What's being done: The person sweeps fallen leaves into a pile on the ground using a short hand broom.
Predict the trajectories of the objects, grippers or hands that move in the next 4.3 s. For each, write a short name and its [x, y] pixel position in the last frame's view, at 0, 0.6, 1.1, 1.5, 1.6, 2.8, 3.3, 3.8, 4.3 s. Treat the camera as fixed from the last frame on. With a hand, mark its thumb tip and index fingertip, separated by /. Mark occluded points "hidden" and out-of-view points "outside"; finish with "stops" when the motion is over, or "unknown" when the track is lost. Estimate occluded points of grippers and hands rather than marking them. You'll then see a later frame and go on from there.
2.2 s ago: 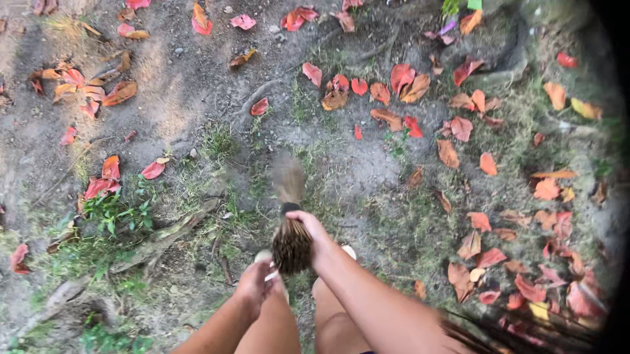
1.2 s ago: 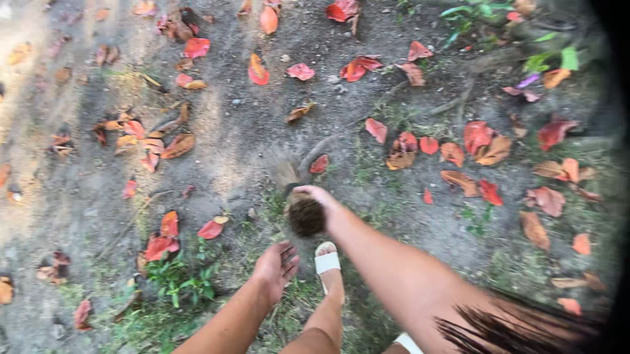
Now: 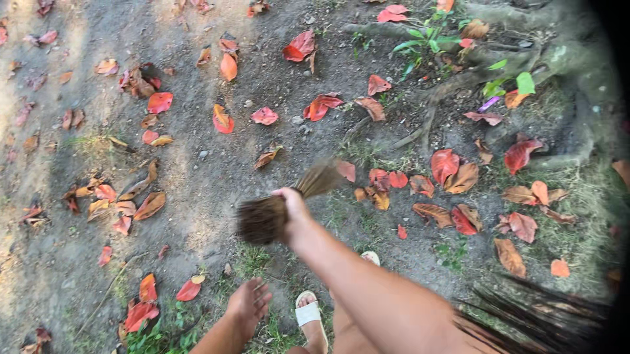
short stick hand broom: [285, 202] [365, 216] [564, 305] [421, 145] [434, 147] [492, 91] [504, 98] [506, 105] [621, 272]
left hand: [257, 279]/[264, 278] [314, 232]/[316, 233] [350, 222]/[352, 225] [385, 174]/[388, 180] [377, 159]/[379, 165] [382, 121]/[381, 129] [405, 135]/[403, 146] [438, 102]/[441, 116] [504, 150]/[496, 157]
right hand: [276, 193]/[270, 202] [359, 211]/[349, 219] [528, 271]/[519, 272] [426, 152]/[410, 158] [444, 148]/[429, 155] [511, 83]/[502, 80] [523, 89]/[507, 81] [524, 92]/[520, 93] [603, 240]/[588, 233]

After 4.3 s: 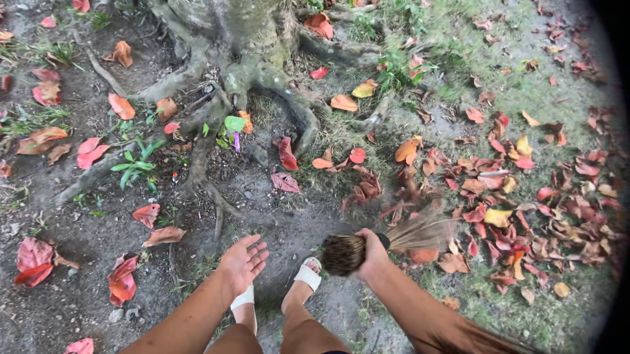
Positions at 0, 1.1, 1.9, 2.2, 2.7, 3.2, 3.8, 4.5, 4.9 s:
short stick hand broom: [381, 242] [290, 173] [271, 133] [251, 108] [244, 106] [250, 131] [350, 166] [455, 235] [417, 212]
left hand: [257, 237]/[262, 237] [242, 227]/[259, 224] [234, 199]/[247, 199] [208, 195]/[221, 196] [191, 201]/[204, 203] [207, 194]/[218, 198] [210, 203]/[220, 207] [315, 198]/[321, 204] [350, 211]/[352, 219]
right hand: [358, 231]/[348, 235] [290, 164]/[285, 173] [277, 117]/[269, 121] [250, 101]/[243, 99] [249, 97]/[239, 99] [254, 114]/[242, 122] [335, 149]/[326, 155] [443, 227]/[434, 238] [422, 224]/[414, 227]

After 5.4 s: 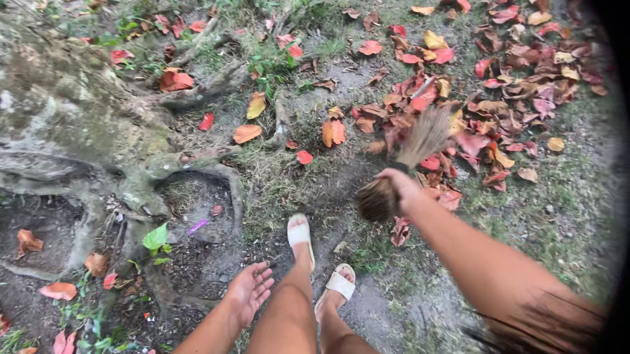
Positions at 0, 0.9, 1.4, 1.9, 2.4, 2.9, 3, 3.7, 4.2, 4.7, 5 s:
short stick hand broom: [397, 174] [388, 139] [388, 152] [347, 135] [336, 152] [410, 69] [390, 88] [378, 91] [446, 75] [434, 156] [400, 49]
left hand: [257, 264]/[267, 264] [272, 164]/[280, 172] [306, 140]/[313, 148] [301, 135]/[308, 143] [298, 136]/[305, 145] [310, 114]/[316, 123] [318, 111]/[324, 121] [328, 108]/[333, 119] [342, 102]/[347, 113] [386, 81]/[387, 93] [360, 59]/[361, 68]
right hand: [377, 175]/[378, 184] [391, 153]/[380, 160] [401, 142]/[392, 138] [357, 145]/[352, 155] [335, 160]/[334, 167] [404, 86]/[408, 77] [396, 96]/[392, 98] [384, 94]/[378, 104] [437, 85]/[430, 90] [449, 150]/[442, 147] [399, 55]/[386, 60]

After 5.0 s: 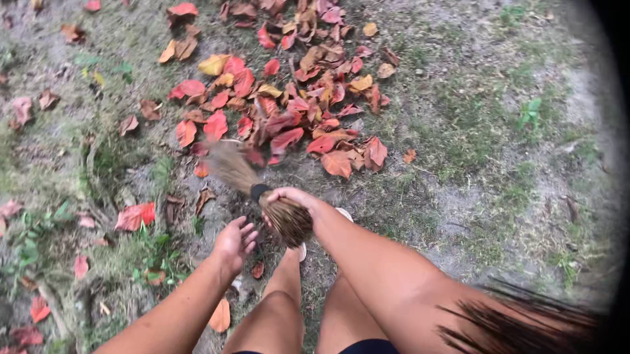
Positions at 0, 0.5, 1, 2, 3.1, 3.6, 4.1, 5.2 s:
short stick hand broom: [261, 194] [435, 233] [278, 175] [378, 131] [374, 75] [346, 34] [294, 28] outside
left hand: [239, 223]/[245, 218] [271, 213]/[280, 217] [247, 186]/[251, 192] [315, 130]/[316, 145] [278, 87]/[285, 99] [298, 50]/[306, 68] [256, 57]/[262, 71] outside/[283, 8]
right hand: [269, 201]/[264, 212] [398, 219]/[393, 221] [295, 194]/[288, 184] [383, 152]/[375, 145] [358, 70]/[356, 76] [354, 50]/[351, 50] [287, 35]/[288, 43] outside

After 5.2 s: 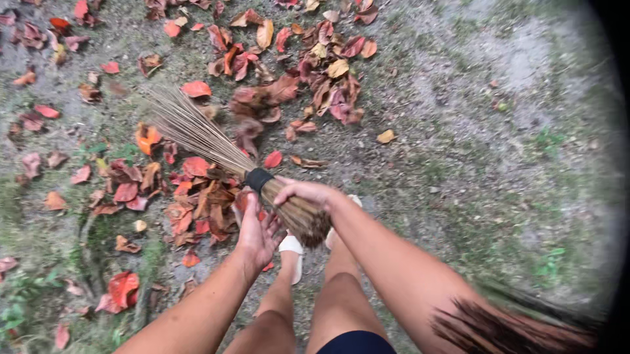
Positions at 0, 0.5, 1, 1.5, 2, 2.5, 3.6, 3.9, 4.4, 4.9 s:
short stick hand broom: [259, 179] [366, 201] [398, 158] [306, 126] [436, 85] [242, 71] outside outside outside outside
left hand: [249, 201]/[265, 209] [282, 218]/[290, 221] [317, 174]/[323, 178] [269, 163]/[282, 175] [284, 97]/[296, 104] [225, 87]/[234, 102] outside/[296, 17] [287, 5]/[298, 22] outside outside
right hand: [280, 200]/[270, 183] [347, 196]/[345, 204] [398, 178]/[396, 178] [309, 134]/[307, 142] [422, 91]/[417, 103] [254, 76]/[255, 90] outside/[346, 1] outside/[377, 10] outside outside

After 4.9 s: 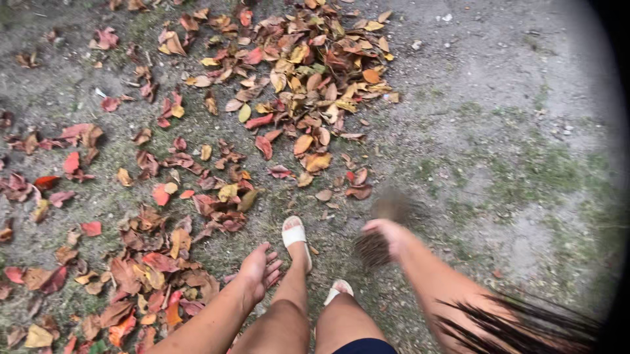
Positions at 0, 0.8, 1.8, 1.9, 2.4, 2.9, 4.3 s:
short stick hand broom: [380, 231] [355, 169] [321, 118] [308, 115] [448, 47] [304, 64] [358, 20]
left hand: [265, 246]/[275, 252] [248, 212]/[257, 214] [289, 113]/[286, 126] [303, 109]/[309, 122] [297, 90]/[304, 97] [294, 77]/[307, 92] [264, 51]/[274, 60]
right hand: [366, 227]/[363, 235] [344, 166]/[344, 174] [314, 121]/[315, 128] [316, 116]/[313, 126] [437, 42]/[434, 55] [322, 71]/[311, 75] [350, 14]/[349, 23]

